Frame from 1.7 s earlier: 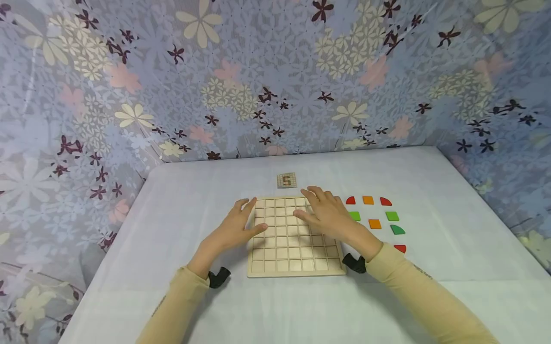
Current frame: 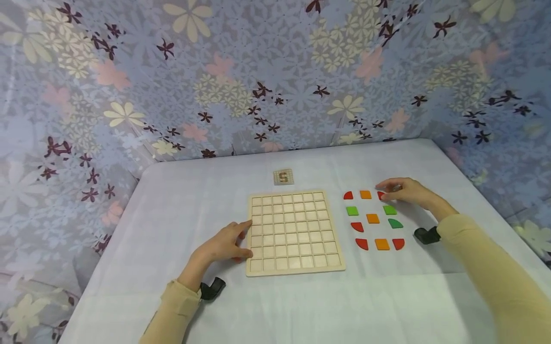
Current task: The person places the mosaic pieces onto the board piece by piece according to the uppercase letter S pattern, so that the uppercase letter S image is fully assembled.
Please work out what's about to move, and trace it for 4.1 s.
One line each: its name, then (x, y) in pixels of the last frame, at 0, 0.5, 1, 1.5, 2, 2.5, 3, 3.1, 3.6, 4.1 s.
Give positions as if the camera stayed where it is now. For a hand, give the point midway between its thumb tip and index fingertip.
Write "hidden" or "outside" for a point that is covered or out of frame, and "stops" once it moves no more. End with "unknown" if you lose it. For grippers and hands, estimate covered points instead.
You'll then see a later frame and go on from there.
red quarter-circle tile: (381, 196) (379, 193) (388, 202) (386, 198) (376, 173) (331, 173) (303, 192) (300, 196) (296, 204) (296, 203)
right hand: (383, 191) (381, 194) (385, 191) (388, 201) (377, 175) (334, 174) (305, 195) (303, 199) (300, 206) (300, 206)

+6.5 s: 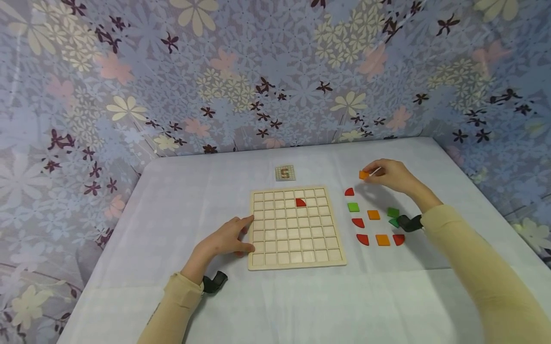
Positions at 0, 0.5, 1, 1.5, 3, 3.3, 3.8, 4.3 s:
orange square tile: (364, 175) (331, 168) (295, 187) (287, 197) (290, 203) stops
right hand: (369, 176) (337, 169) (302, 187) (294, 198) (314, 164) (339, 157) (359, 167) (357, 184)

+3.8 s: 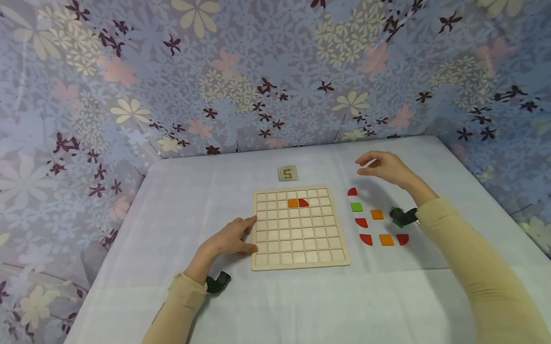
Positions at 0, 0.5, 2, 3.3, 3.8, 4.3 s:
red quarter-circle tile: (352, 192) (352, 192) (333, 169) (281, 197) (281, 203) (281, 204)
right hand: (361, 167) (359, 183) (339, 171) (287, 199) stops

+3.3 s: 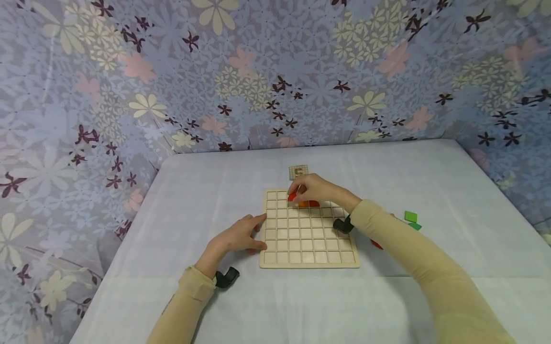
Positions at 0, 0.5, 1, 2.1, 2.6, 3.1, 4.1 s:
right hand: (298, 199) (297, 205) (296, 201) (299, 185) (344, 159) (371, 187) (373, 207)

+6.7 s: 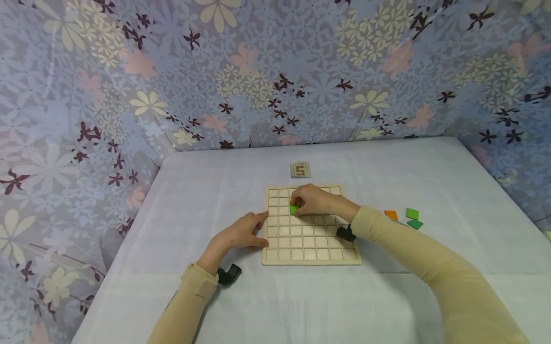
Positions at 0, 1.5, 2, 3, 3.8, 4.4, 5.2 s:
red quarter-circle tile: (376, 222) (376, 222) (375, 223) (354, 188) (302, 196) (295, 215) (294, 219)
right hand: (299, 211) (391, 186) (378, 218) (357, 191) (308, 199) (299, 218) (298, 222)

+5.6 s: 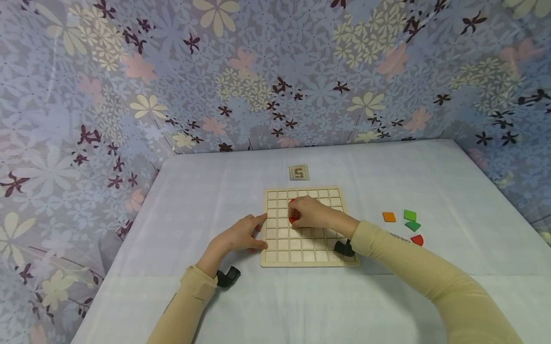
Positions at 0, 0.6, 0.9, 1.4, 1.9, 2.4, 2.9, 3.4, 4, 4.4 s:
orange square tile: (389, 217) (389, 217) (389, 217) (389, 217) (389, 217) (389, 217) (380, 185) (338, 188) (309, 213) (305, 220)
right hand: (298, 223) (319, 186) (352, 180) (388, 195) (394, 212) (394, 216) (385, 189) (343, 190) (316, 212) (311, 221)

